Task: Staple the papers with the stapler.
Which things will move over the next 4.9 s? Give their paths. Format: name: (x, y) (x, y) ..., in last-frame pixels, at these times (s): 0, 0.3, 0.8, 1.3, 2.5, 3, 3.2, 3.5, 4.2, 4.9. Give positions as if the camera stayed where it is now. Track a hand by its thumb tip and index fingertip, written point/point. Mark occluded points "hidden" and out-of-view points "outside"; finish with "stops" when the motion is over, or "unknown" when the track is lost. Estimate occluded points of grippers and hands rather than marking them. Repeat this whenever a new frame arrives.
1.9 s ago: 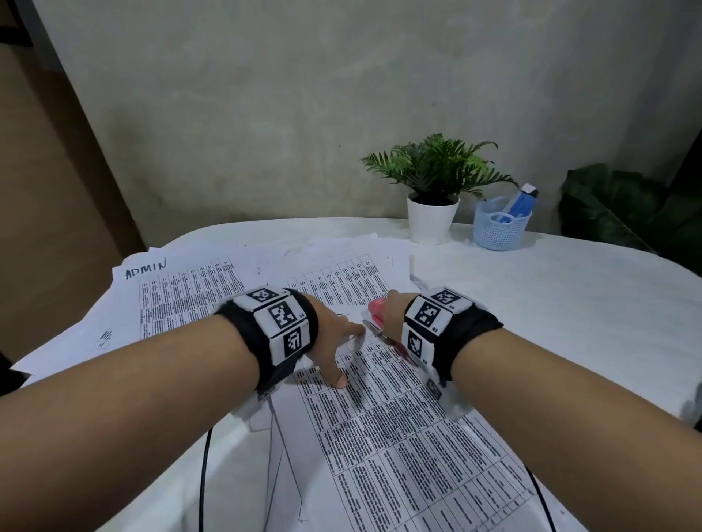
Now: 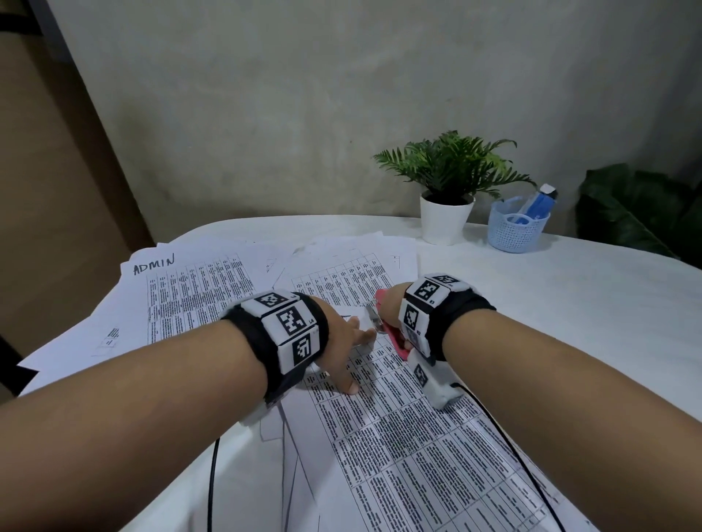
red stapler: (387, 327) (395, 324) (371, 340) (367, 330) hidden (352, 320) (371, 325) (400, 333) (406, 332) (409, 323)
printed sheets marked IT: (419, 437) (411, 438) (411, 454) (413, 455) hidden (409, 445) (408, 440) (406, 433) (415, 439) (206, 282)
left hand: (355, 391)/(373, 329) (321, 390)/(338, 336) stops
right hand: (388, 315)/(389, 305) (384, 314)/(392, 318) (371, 341)/(382, 350) (362, 336)/(371, 323) unknown

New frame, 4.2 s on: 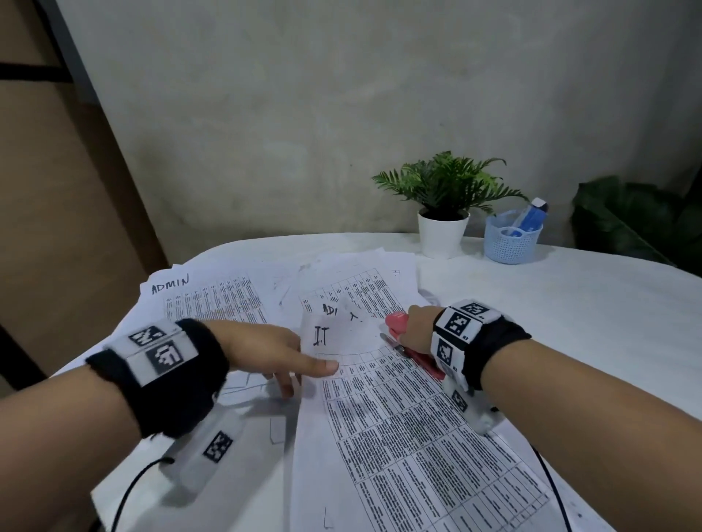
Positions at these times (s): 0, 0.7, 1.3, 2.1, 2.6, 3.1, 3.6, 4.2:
red stapler: (405, 341) (406, 332) (400, 343) (413, 343) (416, 342) (448, 277) (433, 312) (403, 348)
printed sheets marked IT: (406, 433) (213, 301) (211, 328) (182, 313) stops
printed sheets with table: (356, 287) (356, 287) (356, 287) (362, 329) (359, 328) (365, 294) (388, 421) (400, 446)
left hand: (347, 374)/(321, 395) (160, 284)/(151, 278) (158, 354)/(149, 298) (317, 298)/(291, 305) (312, 268)/(304, 264) (292, 206)/(302, 191) (301, 353)/(292, 307) (336, 346)/(325, 305)
right hand: (395, 325)/(406, 329) (390, 316)/(406, 312) (390, 327)/(399, 327) (405, 326)/(409, 322) (407, 329)/(417, 323) (432, 261)/(451, 256) (413, 302)/(432, 291) (395, 350)/(411, 335)

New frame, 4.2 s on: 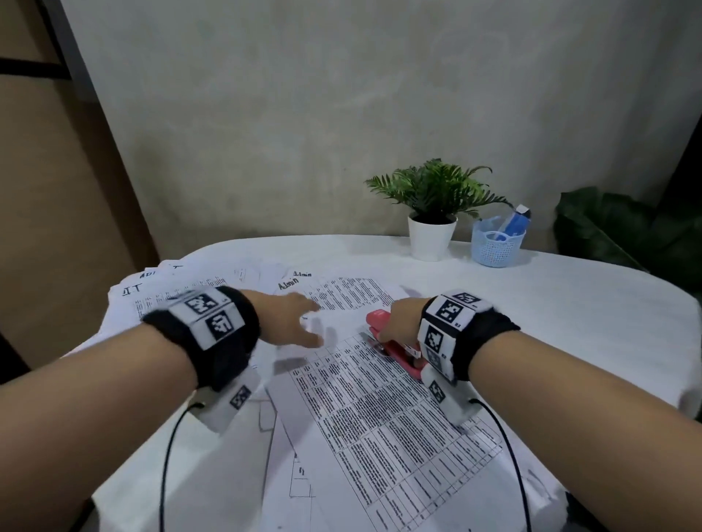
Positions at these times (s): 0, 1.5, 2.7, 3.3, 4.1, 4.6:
red stapler: (391, 342) (379, 325) (370, 325) (396, 335) (372, 348) (365, 332)
printed sheets with table: (384, 428) (403, 431) (392, 421) (405, 432) (404, 437) (398, 431)
left hand: (326, 339)/(316, 301) (355, 376)/(359, 325) (354, 371)/(359, 326) (345, 373)/(343, 335) (343, 389)/(340, 350) (340, 392)/(346, 341)
right hand: (383, 344)/(398, 330) (377, 322)/(377, 326) (370, 325)/(371, 318) (380, 326)/(400, 323) (365, 338)/(369, 335) (361, 333)/(367, 322)

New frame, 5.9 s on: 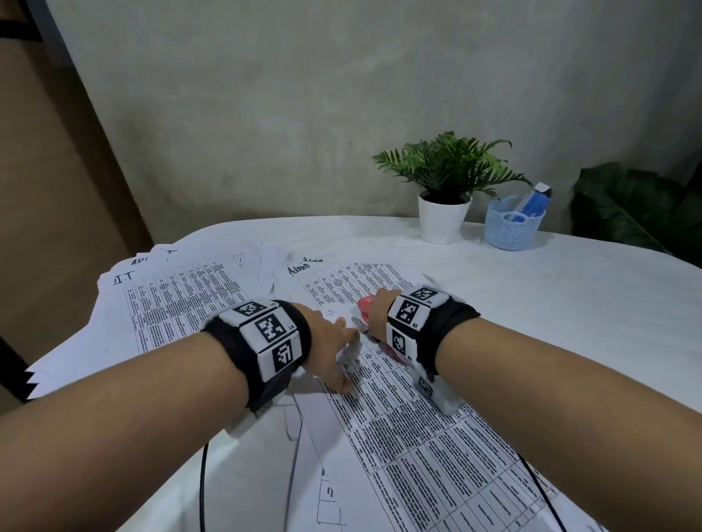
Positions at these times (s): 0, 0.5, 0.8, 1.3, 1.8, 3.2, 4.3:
red stapler: (369, 319) (375, 331) (381, 327) (427, 334) (429, 332) (396, 339) (423, 349)
printed sheets with table: (422, 433) (421, 436) (421, 432) (420, 424) (425, 426) (201, 303) (201, 303)
printed sheets marked Admin: (351, 282) (351, 282) (351, 282) (351, 282) (351, 282) (351, 282) (416, 370)
left hand: (355, 385)/(353, 334) (355, 386)/(357, 334) (349, 386)/(353, 343) (339, 348)/(335, 310) (359, 374)/(345, 363) (286, 282)/(279, 266) (339, 288)/(326, 279)
right hand: (363, 316)/(370, 313) (371, 329)/(378, 328) (368, 315)/(376, 316) (414, 324)/(425, 312) (422, 330)/(432, 310) (383, 333)/(407, 334) (409, 348)/(413, 336)

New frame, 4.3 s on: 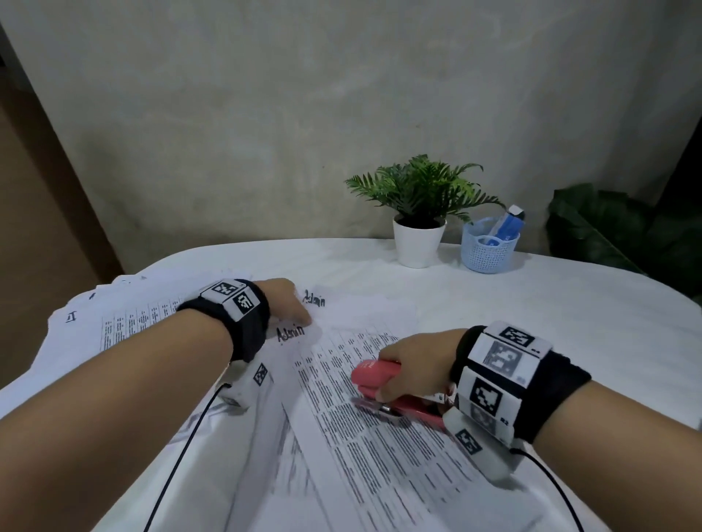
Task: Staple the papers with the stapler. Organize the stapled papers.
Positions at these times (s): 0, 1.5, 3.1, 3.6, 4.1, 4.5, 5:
red stapler: (389, 393) (390, 370) (371, 346) (368, 340) (393, 351) (368, 373) (343, 361)
printed sheets marked Admin: (367, 433) (396, 496) (398, 483) (394, 483) (395, 483) (403, 496) (397, 497)
left hand: (307, 322)/(293, 312) (355, 425)/(353, 365) (352, 419)/(350, 364) (354, 416)/(354, 355) (335, 399)/(341, 350) (324, 424)/(316, 368) (325, 431)/(318, 365)
right hand: (372, 393)/(380, 377) (376, 355)/(379, 345) (358, 336)/(358, 317) (368, 348)/(368, 336) (378, 339)/(394, 348) (358, 364)/(371, 360) (339, 363)/(347, 350)

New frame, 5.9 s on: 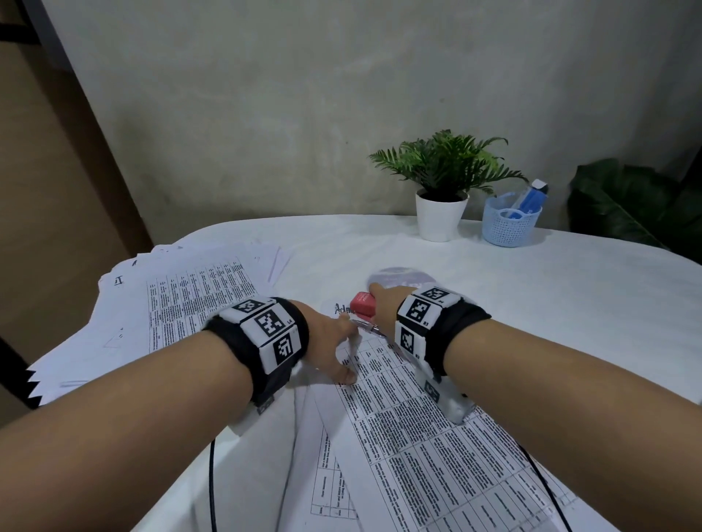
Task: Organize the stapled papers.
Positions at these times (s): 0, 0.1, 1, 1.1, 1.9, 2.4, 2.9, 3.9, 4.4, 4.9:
red stapler: (365, 312) (366, 312) (415, 302) (420, 307) (340, 315) (134, 376) outside outside outside outside
printed sheets marked Admin: (428, 433) (427, 433) (423, 417) (423, 420) (226, 269) (217, 293) stops
left hand: (360, 386)/(348, 354) (361, 386)/(349, 350) (349, 354)/(322, 322) (348, 351)/(327, 344) (132, 232)/(111, 205) (33, 332)/(36, 331) outside outside outside outside
right hand: (366, 323)/(374, 304) (361, 320)/(379, 306) (402, 280)/(415, 279) (407, 290)/(425, 286) (315, 296)/(341, 287) (92, 366)/(137, 348) outside outside outside outside

